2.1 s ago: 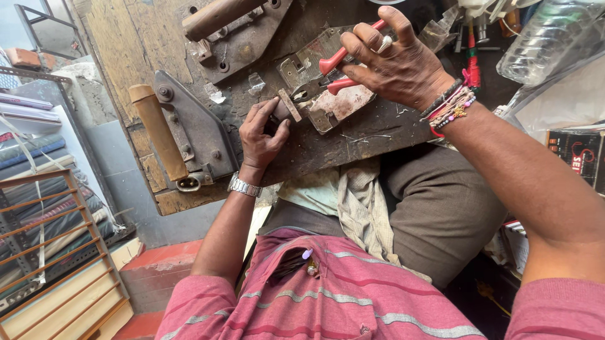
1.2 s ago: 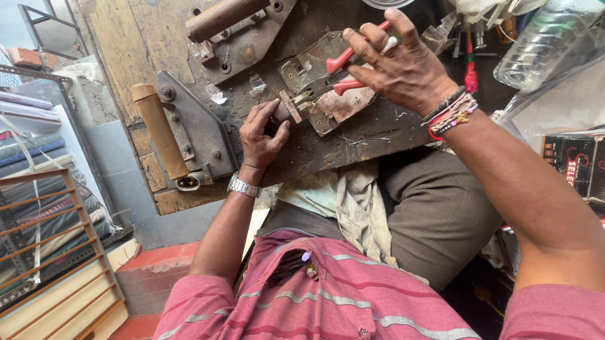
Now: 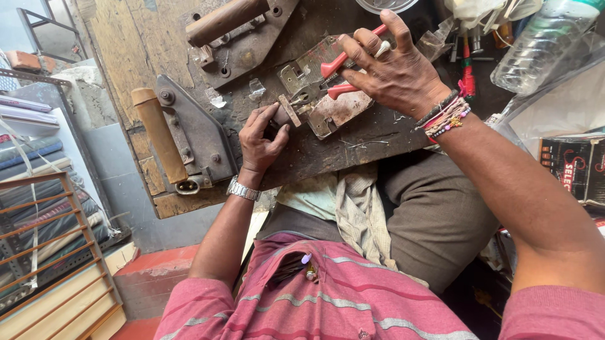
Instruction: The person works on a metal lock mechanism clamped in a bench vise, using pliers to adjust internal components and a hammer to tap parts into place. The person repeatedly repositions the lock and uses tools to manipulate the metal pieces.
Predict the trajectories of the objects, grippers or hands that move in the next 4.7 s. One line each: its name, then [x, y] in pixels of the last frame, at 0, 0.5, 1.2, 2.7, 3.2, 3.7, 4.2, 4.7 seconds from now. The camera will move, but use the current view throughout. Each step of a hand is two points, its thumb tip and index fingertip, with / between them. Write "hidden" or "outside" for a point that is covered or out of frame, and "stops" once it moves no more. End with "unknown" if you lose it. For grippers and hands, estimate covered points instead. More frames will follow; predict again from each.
right hand: [350, 76]/[353, 65] [363, 83]/[359, 81] [352, 81]/[356, 73] [352, 82]/[361, 80] [359, 79]/[358, 75] [348, 74]/[350, 66] [345, 86]/[342, 64] [338, 83]/[350, 68]

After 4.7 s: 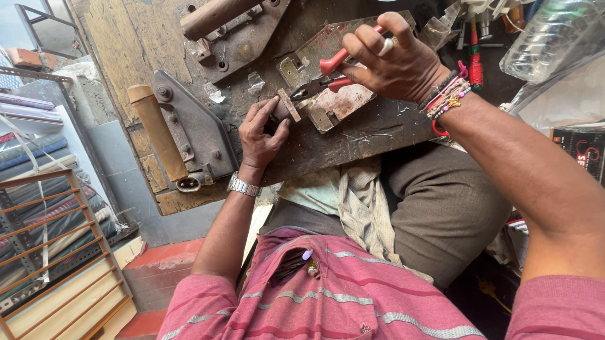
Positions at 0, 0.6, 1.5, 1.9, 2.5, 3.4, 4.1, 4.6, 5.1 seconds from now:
red-handled pliers: [334, 75] [383, 75] [387, 123] stops
left hand: [285, 120]/[276, 98] [288, 119]/[277, 97] [288, 117]/[271, 91] [285, 120]/[265, 91] [382, 75]/[351, 19] [377, 79]/[350, 18] [380, 80]/[355, 16] [380, 80]/[359, 20] [379, 80]/[362, 22]
right hand: [340, 74]/[352, 58] [406, 80]/[391, 73] [394, 57]/[410, 8] [407, 46]/[411, 14] [405, 40]/[405, 18] [406, 15]/[402, 16] [398, 24]/[384, 12] [395, 55]/[382, 15] [397, 43]/[385, 17]

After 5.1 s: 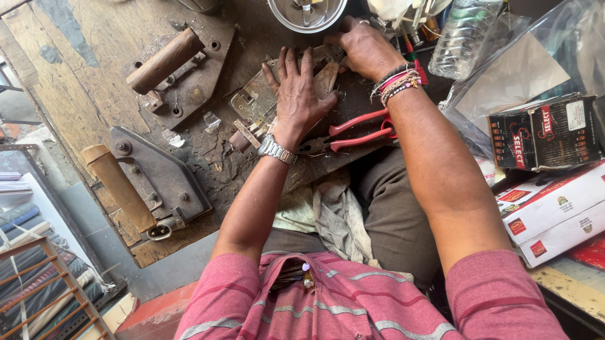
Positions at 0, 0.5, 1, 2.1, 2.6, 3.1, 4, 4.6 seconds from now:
left hand: [334, 96]/[306, 48] [334, 97]/[306, 49] [335, 97]/[305, 47] [334, 98]/[315, 57] [335, 97]/[317, 60] [340, 98]/[321, 55] [337, 96]/[316, 57] [332, 81]/[314, 54]
right hand: [344, 61]/[327, 40] [344, 66]/[324, 35] [355, 37]/[351, 25] [344, 31]/[346, 21] [348, 34]/[346, 24] [348, 45]/[347, 35] [351, 59]/[342, 51] [342, 62]/[342, 54]

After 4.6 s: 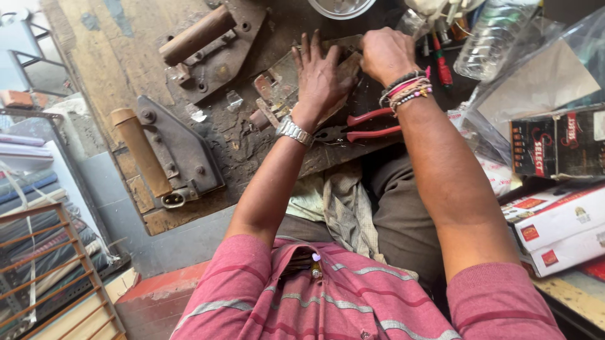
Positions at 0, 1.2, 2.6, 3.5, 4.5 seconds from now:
left hand: [354, 77]/[339, 48] [325, 105]/[326, 89] [322, 150]/[314, 137] [297, 142]/[290, 128] [299, 151]/[289, 129]
right hand: [365, 59]/[366, 51] [374, 60]/[365, 46] [372, 51]/[362, 40] [365, 61]/[362, 40] [358, 66]/[356, 24]

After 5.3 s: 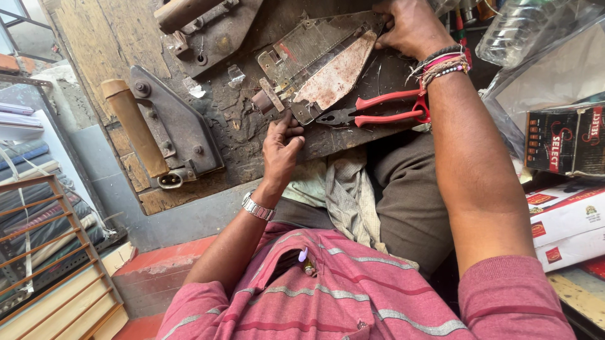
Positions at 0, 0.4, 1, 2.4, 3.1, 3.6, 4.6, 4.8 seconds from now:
iron top plate with dark wooden handle: [214, 26] [214, 26] [214, 26] [332, 54] [324, 56] [324, 61] stops
left hand: [300, 139]/[288, 110] [300, 139]/[290, 109] [249, 44]/[250, 39] [331, 45]/[336, 15] [323, 48]/[321, 19] [322, 58]/[319, 31] [325, 62]/[325, 39] [325, 62]/[324, 40]
right hand: [374, 46]/[376, 5] [375, 45]/[376, 4] [378, 47]/[375, 4] [366, 33]/[377, 6] [378, 29]/[376, 11] [388, 28]/[384, 8] [380, 33]/[368, 6] [375, 41]/[371, 6]

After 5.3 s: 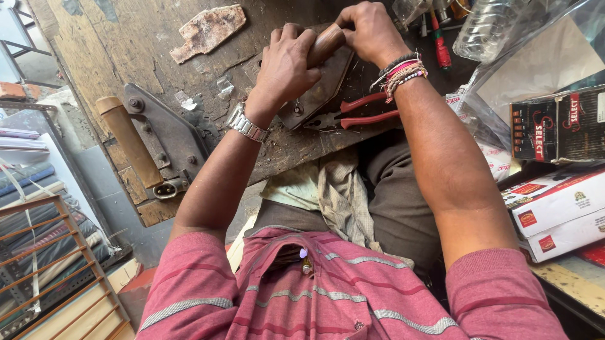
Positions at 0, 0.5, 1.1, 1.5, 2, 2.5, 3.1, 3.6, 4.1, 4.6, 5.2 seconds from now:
red-handled pliers: [354, 114] [354, 114] [354, 114] [354, 114] [354, 114] [349, 121] [383, 56] stops
iron top plate with dark wooden handle: [314, 76] [314, 75] [315, 77] [313, 76] [307, 69] [296, 65] [311, 80] [325, 80] stops
loose pinkish mica sheet: [209, 32] [209, 32] [209, 32] [209, 32] [209, 32] [209, 32] [209, 32] [209, 32] [209, 32] [219, 31] [236, 69]
left hand: [312, 73]/[310, 43] [314, 74]/[314, 41] [352, 60]/[330, 24] [372, 29]/[345, 48] [296, 8]/[284, 13] [259, 41]/[252, 42] [279, 89]/[266, 82] [283, 100]/[284, 82] [230, 51]/[230, 26] [219, 44]/[208, 28] [244, 74]/[242, 74]
right hand: [337, 33]/[337, 23] [340, 31]/[339, 23] [355, 69]/[366, 70] [348, 69]/[353, 73] [352, 73]/[346, 73] [350, 124]/[351, 99] [368, 47]/[378, 38] [316, 66]/[322, 52] [310, 67]/[320, 52] [310, 68]/[318, 55] [314, 65]/[319, 52]

